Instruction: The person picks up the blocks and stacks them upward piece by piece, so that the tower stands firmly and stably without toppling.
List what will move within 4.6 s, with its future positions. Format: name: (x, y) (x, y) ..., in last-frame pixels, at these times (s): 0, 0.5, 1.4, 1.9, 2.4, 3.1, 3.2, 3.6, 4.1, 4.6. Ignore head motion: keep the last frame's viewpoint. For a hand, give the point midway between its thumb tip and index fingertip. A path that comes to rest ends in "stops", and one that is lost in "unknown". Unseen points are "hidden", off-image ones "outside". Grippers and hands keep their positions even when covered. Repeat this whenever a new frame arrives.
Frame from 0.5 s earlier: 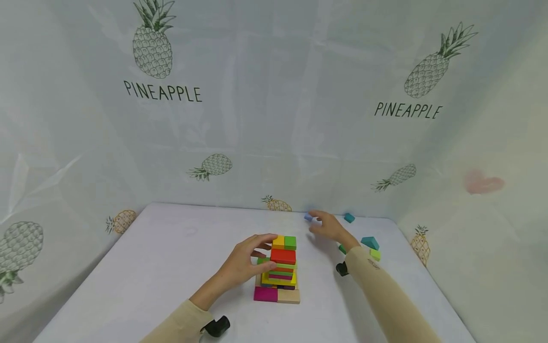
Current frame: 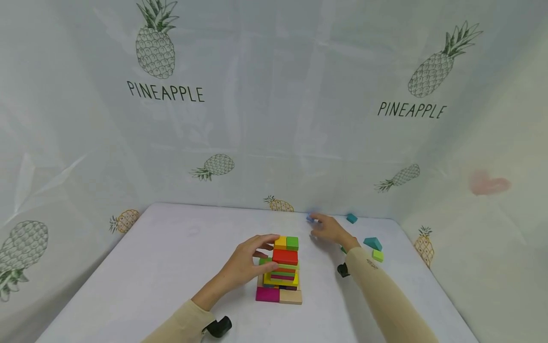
light blue square block: (310, 219) (310, 224) (304, 235) (306, 229) (290, 252) (289, 255) (287, 255) (282, 253) stops
right hand: (312, 227) (310, 228) (305, 237) (308, 233) (292, 258) (293, 265) (291, 265) (286, 263) stops

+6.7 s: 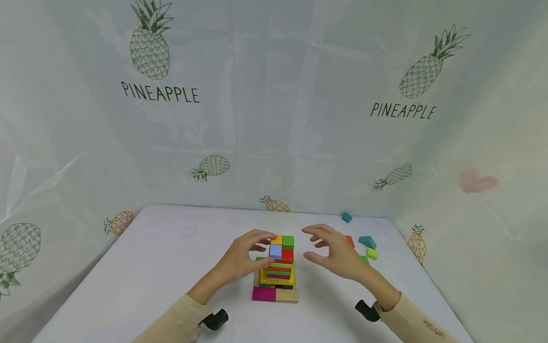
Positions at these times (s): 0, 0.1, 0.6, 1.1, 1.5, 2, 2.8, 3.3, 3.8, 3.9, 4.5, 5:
teal square block: (347, 217) (347, 217) (346, 218) (345, 219) (342, 220) (337, 225) (322, 228) (306, 236) (293, 253) (292, 254) (288, 253) (287, 253)
right hand: (305, 246) (315, 241) (342, 226) (346, 224) (344, 226) (336, 228) (324, 233) (307, 243) (294, 259) stops

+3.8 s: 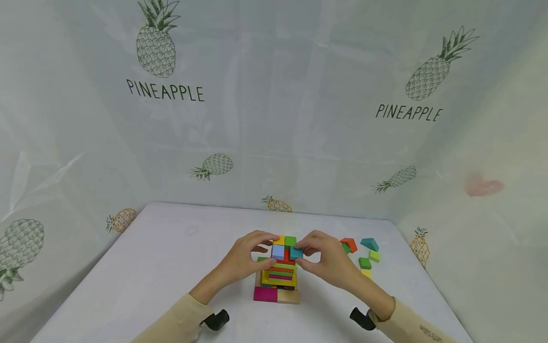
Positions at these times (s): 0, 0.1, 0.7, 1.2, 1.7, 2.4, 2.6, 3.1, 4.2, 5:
dark green square block: (346, 248) (346, 248) (346, 248) (346, 248) (345, 248) (344, 249) (344, 250) (341, 254) (300, 235) (281, 237)
right hand: (297, 260) (296, 261) (295, 263) (293, 262) (304, 255) (345, 253) (346, 254) (342, 257) (301, 240) (283, 241)

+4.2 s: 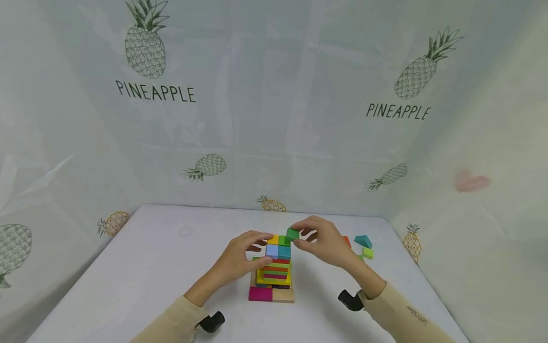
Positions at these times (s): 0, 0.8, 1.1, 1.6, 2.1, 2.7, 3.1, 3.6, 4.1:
dark green square block: (293, 234) (275, 236) stops
yellow square block: (360, 272) (360, 272) (360, 272) (360, 272) (360, 272) (359, 271) (358, 272) (348, 265) (303, 243)
right hand: (294, 239) (276, 241) (276, 241) (277, 240) (338, 250) (362, 278) (362, 280) (350, 271) (305, 248)

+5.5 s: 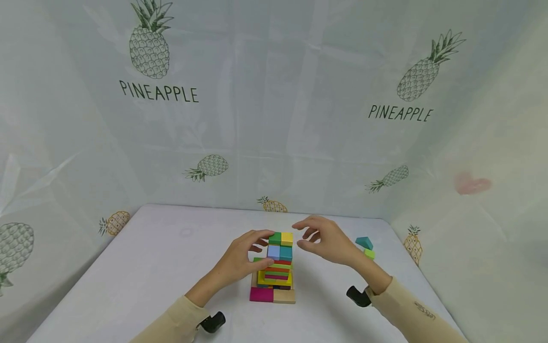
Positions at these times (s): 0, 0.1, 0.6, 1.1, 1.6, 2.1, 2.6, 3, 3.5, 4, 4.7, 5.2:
bright green square block: (359, 260) (359, 260) (359, 260) (360, 261) (356, 262) (333, 247) (296, 249) (288, 252) (284, 250) (277, 249) stops
right hand: (298, 240) (308, 240) (356, 257) (362, 266) (359, 267) (336, 252) (297, 255) (289, 257) (287, 259) (280, 257) (278, 257) (291, 252)

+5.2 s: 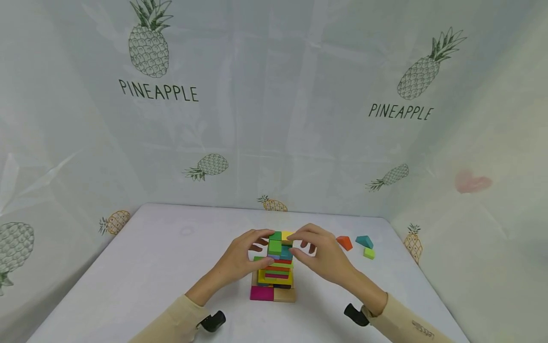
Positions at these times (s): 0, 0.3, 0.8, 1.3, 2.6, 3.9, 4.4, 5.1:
pale lime square block: (370, 253) (370, 253) (370, 253) (369, 253) (293, 248) (287, 248) stops
right hand: (291, 251) (337, 245) (375, 256) (375, 259) (296, 255) (291, 257) (324, 236) (347, 243)

